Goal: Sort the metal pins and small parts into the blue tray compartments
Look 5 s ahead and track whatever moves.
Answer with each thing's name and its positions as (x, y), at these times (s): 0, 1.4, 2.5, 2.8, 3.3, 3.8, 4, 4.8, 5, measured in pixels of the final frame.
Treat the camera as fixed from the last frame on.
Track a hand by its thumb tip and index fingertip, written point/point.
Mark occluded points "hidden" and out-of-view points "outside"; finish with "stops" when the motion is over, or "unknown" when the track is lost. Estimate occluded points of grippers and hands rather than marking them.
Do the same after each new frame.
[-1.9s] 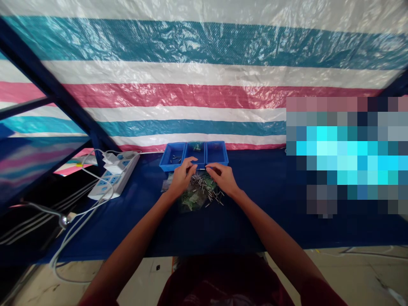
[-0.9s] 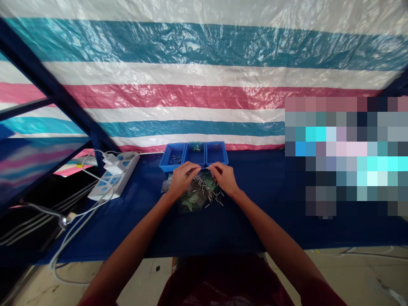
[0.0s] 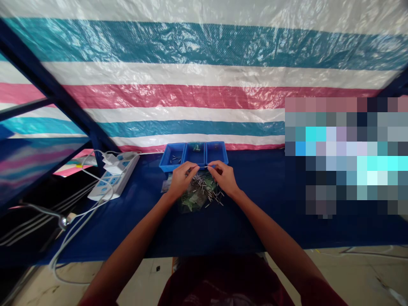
thin metal pin: (203, 167) (203, 164) (178, 162) hidden hidden hidden hidden hidden hidden
left hand: (198, 167)/(198, 170) (196, 165)/(196, 168) (177, 158)/(177, 157) (183, 158)/(185, 158) (191, 162)/(192, 161) (191, 160)/(193, 168) (192, 160)/(194, 168) (193, 162)/(194, 169) (195, 163)/(196, 169)
right hand: (208, 168)/(207, 167) (213, 163)/(209, 167) (211, 167)/(210, 169) (207, 181)/(211, 177) (207, 185)/(211, 181) (209, 183)/(210, 182) (209, 183)/(209, 181) (209, 177)/(208, 178) (210, 172)/(209, 173)

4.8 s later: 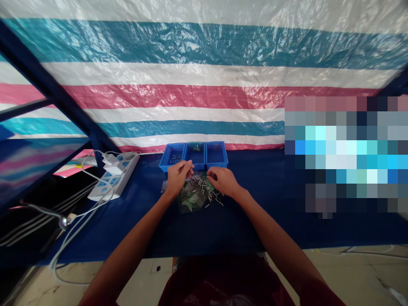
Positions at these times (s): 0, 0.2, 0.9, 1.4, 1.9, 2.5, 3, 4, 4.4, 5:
thin metal pin: (207, 174) (207, 171) (206, 167) (203, 169) (205, 168) (205, 168) (205, 167) (203, 167) (197, 169) (197, 164)
left hand: (193, 162)/(194, 169) (195, 163)/(196, 169) (195, 165)/(197, 169) (197, 166)/(199, 166) (200, 168)/(201, 169) (201, 170)/(201, 170) (199, 168)/(199, 170) (197, 166)/(198, 170) (194, 163)/(194, 173) (193, 161)/(192, 165)
right hand: (209, 177)/(208, 178) (210, 172)/(208, 173) (211, 168)/(208, 170) (209, 169)/(208, 171) (210, 167)/(209, 169) stops

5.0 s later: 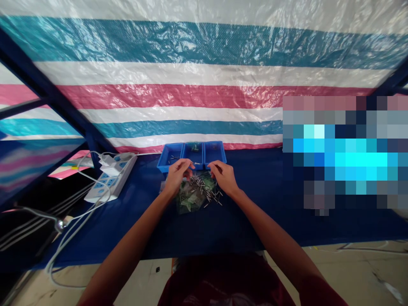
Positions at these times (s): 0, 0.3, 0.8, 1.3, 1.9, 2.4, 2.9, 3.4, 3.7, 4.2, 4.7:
thin metal pin: (196, 164) (193, 169) (197, 167) (201, 169) (200, 170) (202, 167) (193, 163) (175, 158) hidden hidden hidden
left hand: (191, 161)/(190, 165) (190, 161)/(184, 168) (195, 164)/(195, 168) (198, 168)/(197, 166) (197, 166)/(198, 164) (199, 168)/(198, 167) (188, 160)/(188, 170) (176, 155)/(175, 162) (177, 155)/(178, 158) (192, 164)/(192, 166) (195, 166)/(194, 169)
right hand: (210, 165)/(208, 169) (210, 165)/(207, 169) (210, 164)/(207, 169) (206, 169)/(205, 171) (204, 170)/(203, 174) (207, 167)/(207, 174) (211, 164)/(206, 171) (210, 165)/(206, 171) (210, 165)/(206, 171) (199, 185)/(199, 175) (201, 182)/(201, 183)

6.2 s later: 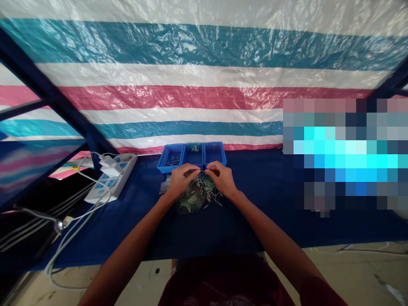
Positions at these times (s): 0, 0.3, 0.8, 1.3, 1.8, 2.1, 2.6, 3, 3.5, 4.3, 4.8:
left hand: (200, 171)/(200, 171) (196, 167)/(196, 170) (192, 163)/(190, 177) (195, 164)/(193, 176) (195, 164)/(195, 176) (190, 161)/(193, 172) (193, 164)/(195, 167) (198, 169)/(198, 167) (196, 167)/(196, 167) (195, 165)/(196, 165) (199, 167)/(199, 160)

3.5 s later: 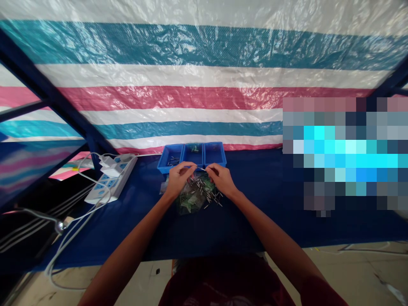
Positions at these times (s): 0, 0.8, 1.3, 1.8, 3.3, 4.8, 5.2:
thin metal pin: (201, 169) (201, 165) (200, 171) (199, 174) (192, 158) hidden hidden
left hand: (196, 167)/(196, 167) (194, 166)/(196, 165) (199, 168)/(199, 160) (200, 170)/(199, 161) (187, 162)/(187, 162) (191, 163)/(192, 164) (192, 164)/(193, 164)
right hand: (207, 168)/(206, 173) (210, 165)/(205, 169) (206, 170)/(203, 171) (201, 175)/(201, 176) (211, 164)/(206, 172) (211, 177)/(212, 180) (211, 169)/(211, 172)

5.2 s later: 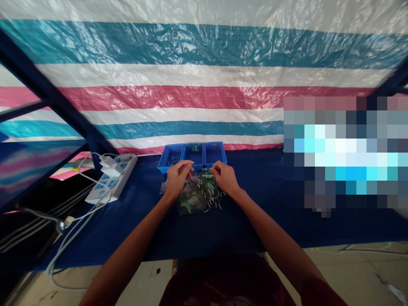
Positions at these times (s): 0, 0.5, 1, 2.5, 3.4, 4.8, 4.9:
small green plastic parts bag: (208, 173) (205, 169) (202, 168) stops
left hand: (193, 164)/(194, 164) (200, 170)/(200, 167) (199, 169)/(199, 173) (199, 170)/(195, 161) (200, 171)/(197, 176) (197, 169)/(197, 168) (196, 168)/(196, 168)
right hand: (211, 169)/(212, 172) (209, 166)/(210, 169) (205, 169)/(205, 173) (209, 171)/(203, 161) (203, 172)/(205, 174) (205, 171)/(205, 170) (206, 170)/(205, 170)

